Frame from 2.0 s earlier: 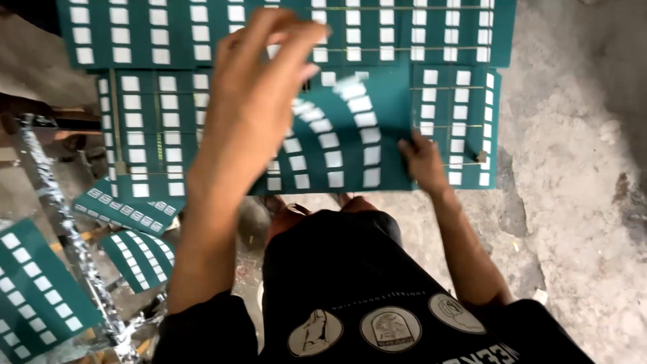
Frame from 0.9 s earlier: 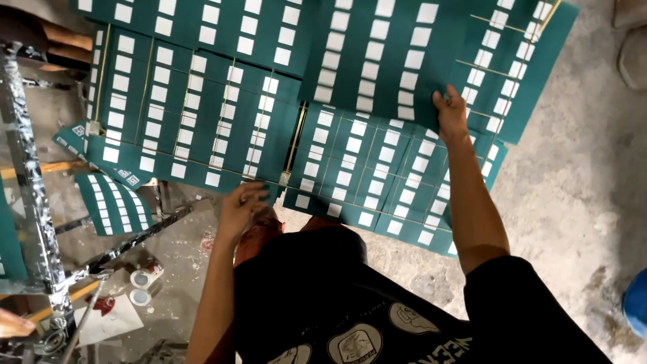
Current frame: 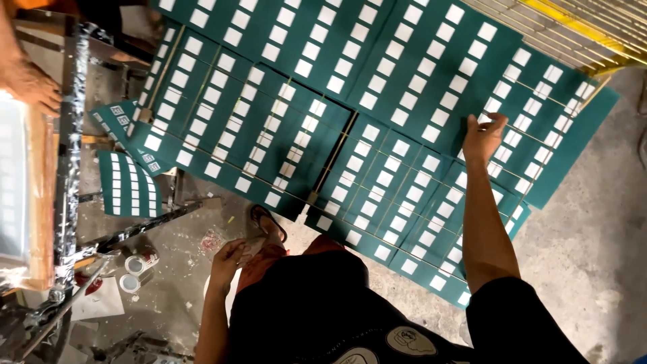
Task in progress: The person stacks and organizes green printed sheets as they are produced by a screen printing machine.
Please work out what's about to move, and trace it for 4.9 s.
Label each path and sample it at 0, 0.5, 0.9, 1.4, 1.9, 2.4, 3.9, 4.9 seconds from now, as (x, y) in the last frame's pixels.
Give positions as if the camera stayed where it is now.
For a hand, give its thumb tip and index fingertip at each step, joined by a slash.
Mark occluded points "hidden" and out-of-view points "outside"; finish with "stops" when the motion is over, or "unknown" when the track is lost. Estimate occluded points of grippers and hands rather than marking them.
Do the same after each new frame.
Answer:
green sheet with white squares: (4, 200) (4, 200) (4, 200) (4, 200) (4, 200) (21, 174) (397, 199) (485, 86)
left hand: (242, 245)/(245, 239) (247, 211)/(248, 203) (213, 186)/(210, 177) (152, 166)/(148, 157) (65, 140)/(58, 135) (18, 144)/(18, 133) (166, 200)/(165, 169) (236, 258)/(210, 237)
right hand: (472, 116)/(489, 115) (358, 188)/(361, 195) (286, 198)/(285, 195) (265, 219)/(257, 215) (244, 228)/(249, 223) (255, 248)/(261, 241) (457, 249)/(456, 237) (559, 150)/(587, 147)

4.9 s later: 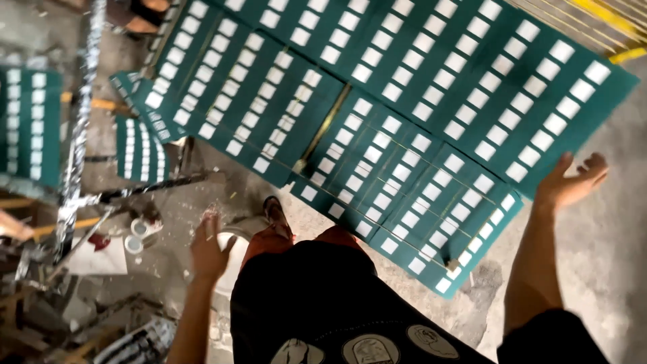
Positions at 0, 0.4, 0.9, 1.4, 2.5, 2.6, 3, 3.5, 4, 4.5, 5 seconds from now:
green sheet with white squares: (25, 126) (25, 126) (25, 126) (25, 126) (25, 126) (25, 126) (25, 126) (25, 126) (62, 146) outside (90, 174)
left hand: (237, 239)/(214, 216) (251, 178)/(222, 166) (212, 200)/(180, 197) (202, 208)/(170, 206) (161, 180)/(134, 175) (149, 177)/(121, 167) (131, 158)/(110, 144) (104, 113)/(107, 117) (62, 94)/(55, 82) (36, 122)/(37, 113) outside
right hand: (560, 159)/(587, 157) (291, 170)/(302, 135) (271, 155)/(285, 115) (276, 169)/(288, 130) (236, 171)/(240, 138) (222, 165)/(226, 132) (205, 158)/(206, 127) (201, 150)/(204, 138) (242, 176)/(247, 170) (241, 193)/(249, 184) (150, 222)/(152, 173)

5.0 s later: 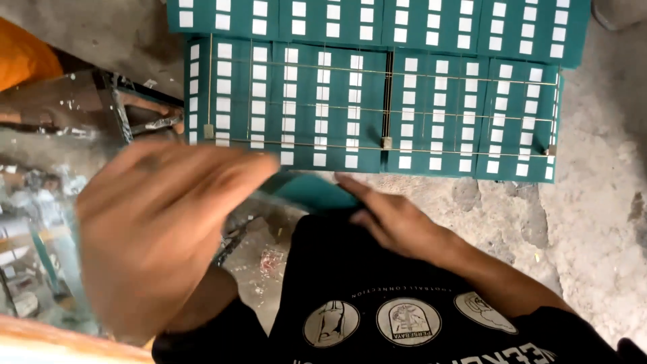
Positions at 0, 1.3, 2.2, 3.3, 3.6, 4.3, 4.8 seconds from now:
green sheet with white squares: (303, 192) (359, 140) (249, 128) (245, 125) (227, 109) stops
green sheet with white squares: hidden (31, 297) (31, 297) (31, 297) (31, 297) (31, 297) (25, 228)
left hand: (250, 169)/(268, 153) (298, 208)/(304, 190) (193, 174)/(195, 175) (181, 166)/(181, 166) (184, 168)/(174, 165) (166, 175)/(167, 183) (91, 186)/(78, 165)
right hand: (350, 228)/(339, 176) (435, 144)/(432, 143) (309, 144)/(315, 137) (306, 140)/(309, 130) (323, 143)/(325, 130) (354, 170)/(353, 163) (366, 192)/(368, 187)

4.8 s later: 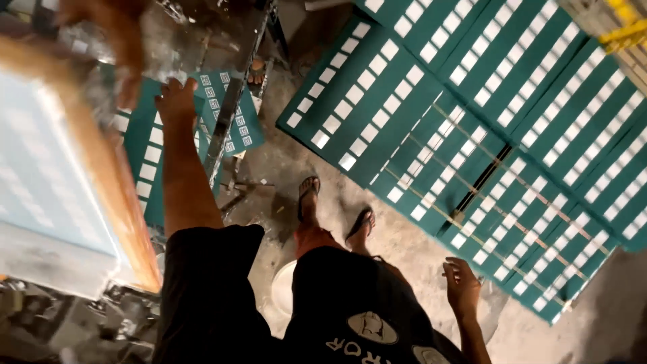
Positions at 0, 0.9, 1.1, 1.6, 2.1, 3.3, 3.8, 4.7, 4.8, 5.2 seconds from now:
green sheet with white squares: (154, 150) outside outside outside (496, 223) (482, 208) (490, 209) (473, 193) stops
left hand: (186, 110)/(187, 85) outside outside (400, 218)/(409, 222) (346, 205)/(346, 207) (355, 194)/(356, 198) (364, 195)/(361, 196) (339, 206)/(338, 212) (333, 214)/(328, 212) (332, 217)/(313, 202)
right hand: (444, 262)/(446, 258) (481, 345)/(501, 316) (547, 320)/(542, 309) (574, 289)/(572, 277) (482, 215)/(483, 206) (450, 253)/(456, 248) (457, 253)/(462, 249) (460, 260)/(465, 257) (463, 266)/(464, 262) (460, 254)/(458, 251)

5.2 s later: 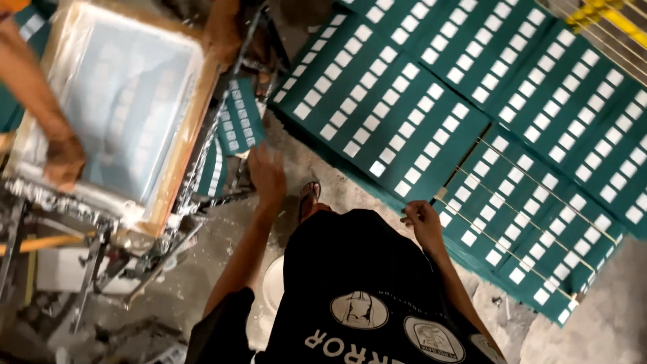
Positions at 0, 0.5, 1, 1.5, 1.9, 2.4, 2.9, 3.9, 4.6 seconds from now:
green sheet with white squares: (121, 113) (121, 113) (121, 113) (121, 113) (121, 113) (174, 120) (131, 127) (549, 200) (523, 204)
left hand: (278, 154)/(262, 142) (284, 149)/(261, 129) (293, 135)/(270, 113) (300, 122)/(279, 96) (268, 110)/(257, 110) (206, 82)/(206, 64) (182, 106)/(182, 97) unknown
right hand: (409, 207)/(410, 206) (398, 187)/(398, 185) (394, 187)/(394, 188) (393, 189)/(392, 190) (393, 192)/(397, 191) (397, 219)/(401, 215) (400, 240)/(403, 235) (539, 258)/(541, 255) (528, 258)/(544, 255)

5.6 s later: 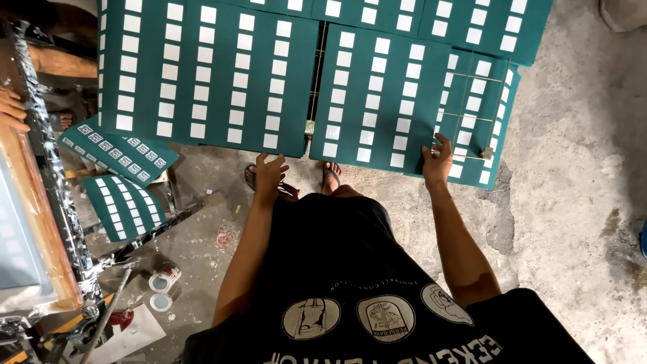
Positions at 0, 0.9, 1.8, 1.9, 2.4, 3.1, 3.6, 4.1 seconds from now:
green sheet with white squares: (10, 243) (10, 243) (10, 243) (10, 243) (10, 243) outside outside (154, 126)
left hand: (282, 154)/(270, 152) (255, 156)/(215, 128) (171, 145)/(121, 126) (166, 144)/(119, 126) (129, 139)/(104, 127) (35, 150)/(25, 132) outside (114, 210)/(157, 174)
right hand: (424, 148)/(436, 133) (298, 148)/(304, 117) (236, 149)/(224, 109) (238, 149)/(225, 107) (245, 158)/(237, 120) (300, 194)/(308, 169) (322, 213)/(330, 190) (268, 236)/(277, 177)

